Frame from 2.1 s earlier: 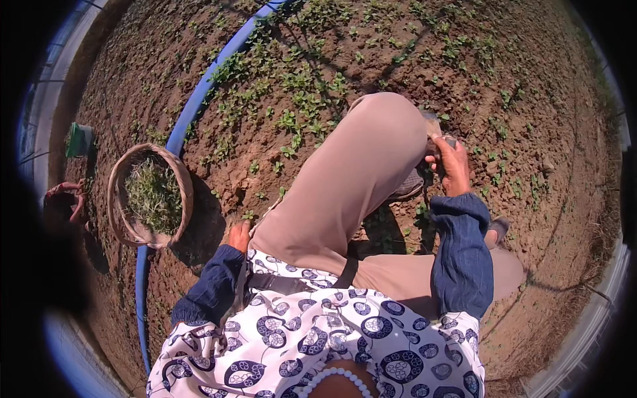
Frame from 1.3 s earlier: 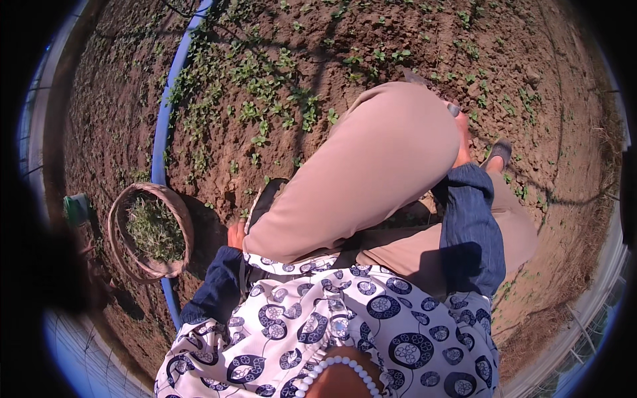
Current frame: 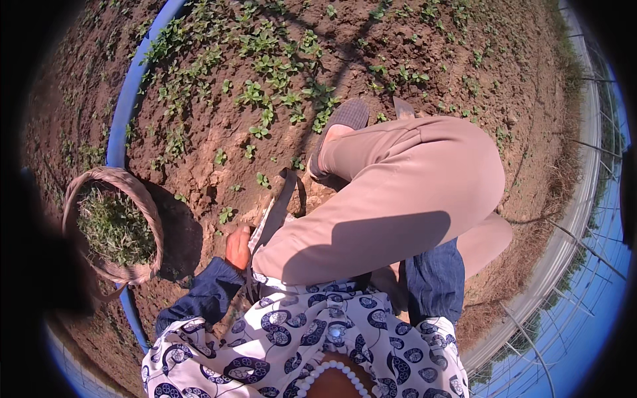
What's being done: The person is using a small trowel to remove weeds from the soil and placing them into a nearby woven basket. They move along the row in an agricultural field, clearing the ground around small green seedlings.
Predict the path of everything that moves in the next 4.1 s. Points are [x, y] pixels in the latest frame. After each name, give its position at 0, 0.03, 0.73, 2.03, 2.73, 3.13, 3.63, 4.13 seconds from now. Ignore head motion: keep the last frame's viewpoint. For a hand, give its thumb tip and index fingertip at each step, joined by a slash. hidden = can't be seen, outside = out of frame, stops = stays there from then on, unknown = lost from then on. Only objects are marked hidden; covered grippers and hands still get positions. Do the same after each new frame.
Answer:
small metal trowel: [405, 111] [403, 110] [409, 110] [419, 125] [420, 122] [424, 115] [421, 109] [418, 103]
left hand: [245, 231]/[251, 230] [246, 231]/[252, 230] [337, 90]/[342, 82] [381, 81]/[384, 79] [386, 86]/[392, 71] [356, 67]/[359, 53] [359, 65]/[361, 60] [375, 66]/[371, 59]
right hand: [414, 158]/[415, 157] [414, 158]/[415, 157] [406, 127]/[406, 126] [417, 134]/[413, 135] [419, 132]/[415, 133] [421, 127]/[417, 128] [417, 123]/[414, 123] [412, 118]/[410, 119]

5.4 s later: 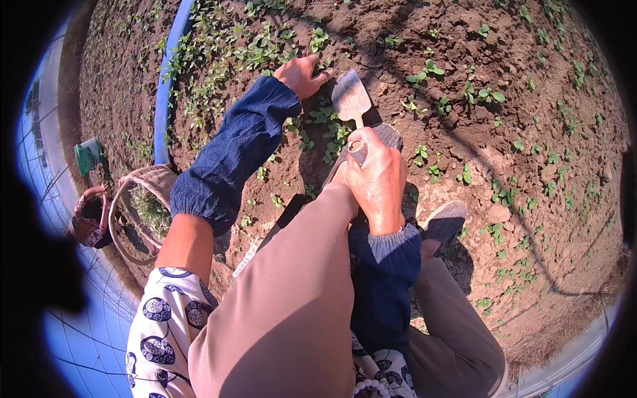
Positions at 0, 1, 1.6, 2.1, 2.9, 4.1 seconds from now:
small metal trowel: [356, 112] [350, 94] [351, 89] [368, 95] [335, 79] [334, 72]
bunch of weeds with pale roots: hidden [329, 71] [301, 62] [329, 75] [302, 56] [291, 56]
left hand: [325, 71]/[317, 65] [329, 73]/[324, 68] [306, 62]/[307, 66] [320, 87]/[323, 77] [306, 65]/[298, 62] [306, 58]/[304, 61]
right hand: [353, 154]/[356, 140] [356, 122]/[355, 115] [355, 118]/[353, 108] [380, 134]/[378, 123] [335, 117]/[336, 110] [360, 104]/[353, 89]

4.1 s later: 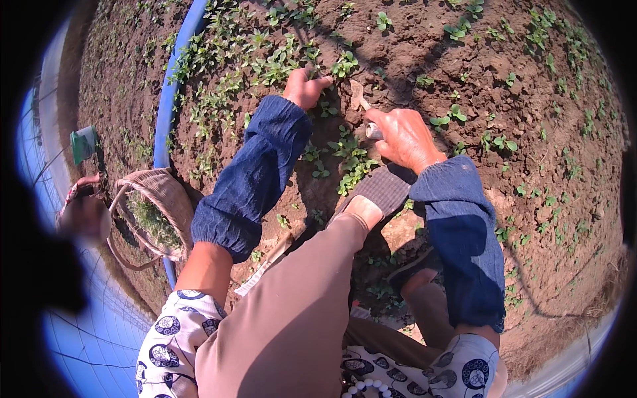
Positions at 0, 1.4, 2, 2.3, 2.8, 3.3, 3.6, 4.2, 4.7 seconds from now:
small metal trowel: [362, 101] [318, 98] [344, 87] [344, 88] [343, 91] [341, 72] [338, 73] [344, 78] [364, 104]
bunch of weeds with pale roots: [317, 74] [316, 58] [314, 62] [310, 60] [265, 53] [313, 42] [317, 39] [302, 33] [320, 62]
left hand: [331, 78]/[329, 80] [318, 63]/[315, 63] [318, 65]/[315, 64] [315, 64]/[313, 65] [273, 52]/[275, 56] [327, 53]/[307, 47] [320, 53]/[314, 47] [310, 38]/[306, 34] [322, 72]/[322, 72]
right hand: [385, 140]/[379, 123] [334, 108]/[337, 101] [358, 118]/[354, 103] [355, 119]/[352, 103] [351, 130]/[351, 116] [331, 106]/[334, 101] [331, 105]/[334, 99] [341, 118]/[344, 104] [369, 158]/[370, 138]

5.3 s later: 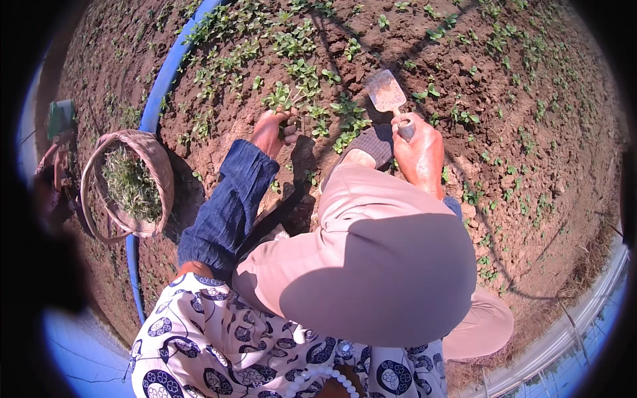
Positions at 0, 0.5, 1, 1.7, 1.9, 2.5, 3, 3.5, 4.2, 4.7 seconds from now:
small metal trowel: [393, 105] [402, 147] [383, 149] [392, 147] [393, 149] [374, 138] [378, 139] [381, 141] [371, 125] [364, 124]
bunch of weeds with pale roots: [286, 104] [348, 115] [335, 110] [343, 116] [353, 121] [350, 119] [347, 115] [332, 94] [336, 108] [335, 105]
left hand: [286, 112]/[292, 111] [339, 129]/[346, 122] [330, 108]/[332, 110] [345, 119]/[339, 114] [351, 126]/[346, 119] [351, 125]/[344, 118] [349, 122]/[343, 119] [339, 95]/[332, 90] [334, 119]/[330, 112] [339, 115]/[334, 113]
right hand: [397, 131]/[398, 123] [399, 171]/[401, 166] [388, 184]/[387, 170] [389, 187]/[391, 169] [394, 189]/[395, 171] [369, 166]/[372, 158] [379, 177]/[380, 163] [390, 172]/[389, 157] [369, 157]/[371, 153] [370, 157]/[370, 142]

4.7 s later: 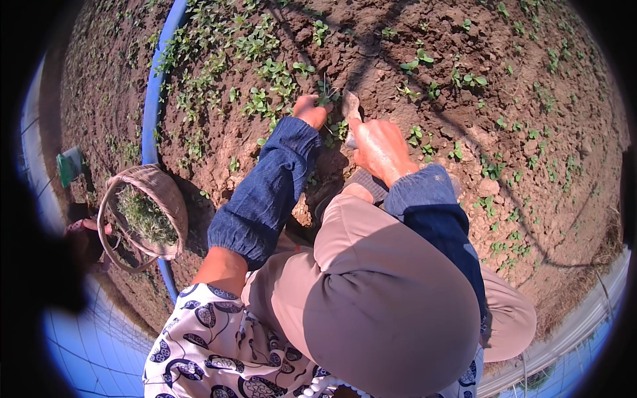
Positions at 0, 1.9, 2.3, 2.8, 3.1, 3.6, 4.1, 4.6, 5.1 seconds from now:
small metal trowel: [351, 113] [384, 150] [369, 161] [370, 162] [368, 162] [368, 161] [431, 178] [459, 172] [460, 169]
bunch of weeds with pale roots: [324, 96] [348, 132] [342, 130] [335, 120] [340, 123] [341, 124] [331, 125] [316, 136] [310, 145]
left hand: [330, 105]/[325, 103] [338, 138]/[342, 126] [330, 142]/[337, 129] [337, 132]/[334, 120] [328, 134]/[332, 122] [329, 131]/[332, 122] [340, 138]/[338, 133] [324, 153]/[317, 136] [317, 156]/[319, 148]
right hand: [365, 148]/[362, 132] [398, 187]/[392, 170] [387, 189]/[384, 173] [375, 183]/[376, 168] [382, 192]/[386, 178] [372, 193]/[380, 179] [435, 192]/[435, 194] [460, 186]/[462, 186] [460, 185]/[464, 182]

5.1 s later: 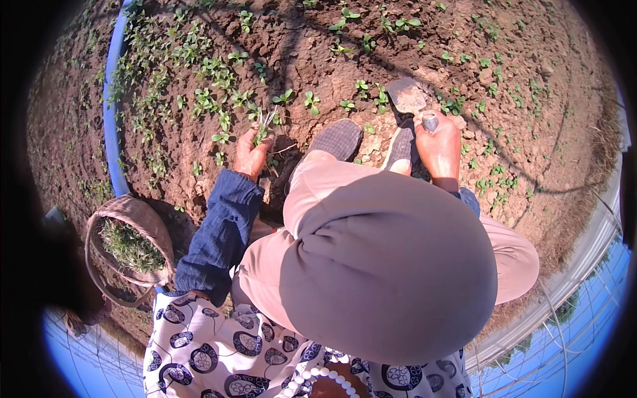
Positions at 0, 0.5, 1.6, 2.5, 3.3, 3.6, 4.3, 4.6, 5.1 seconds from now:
small metal trowel: [414, 106] [412, 104] [413, 103] [307, 101] [262, 95] [263, 93] [271, 93] [279, 81] [318, 72]
bunch of weeds with pale roots: [262, 129] [268, 131] [276, 136] [274, 107] [248, 94] [250, 96] [214, 106] [187, 139] [209, 170]
left hand: [271, 137]/[271, 129] [278, 141]/[276, 139] [285, 145]/[281, 143] [264, 125]/[273, 103] [250, 98]/[245, 97] [251, 100]/[249, 98] [228, 101]/[223, 107] [194, 139]/[193, 137] [223, 168]/[218, 174]
right hand: [419, 122]/[422, 119] [417, 121]/[419, 119] [417, 120]/[420, 117] [331, 126]/[327, 117] [281, 125]/[279, 117] [284, 121]/[280, 111] [299, 111]/[283, 97] [309, 93]/[301, 86] [346, 86]/[344, 81]

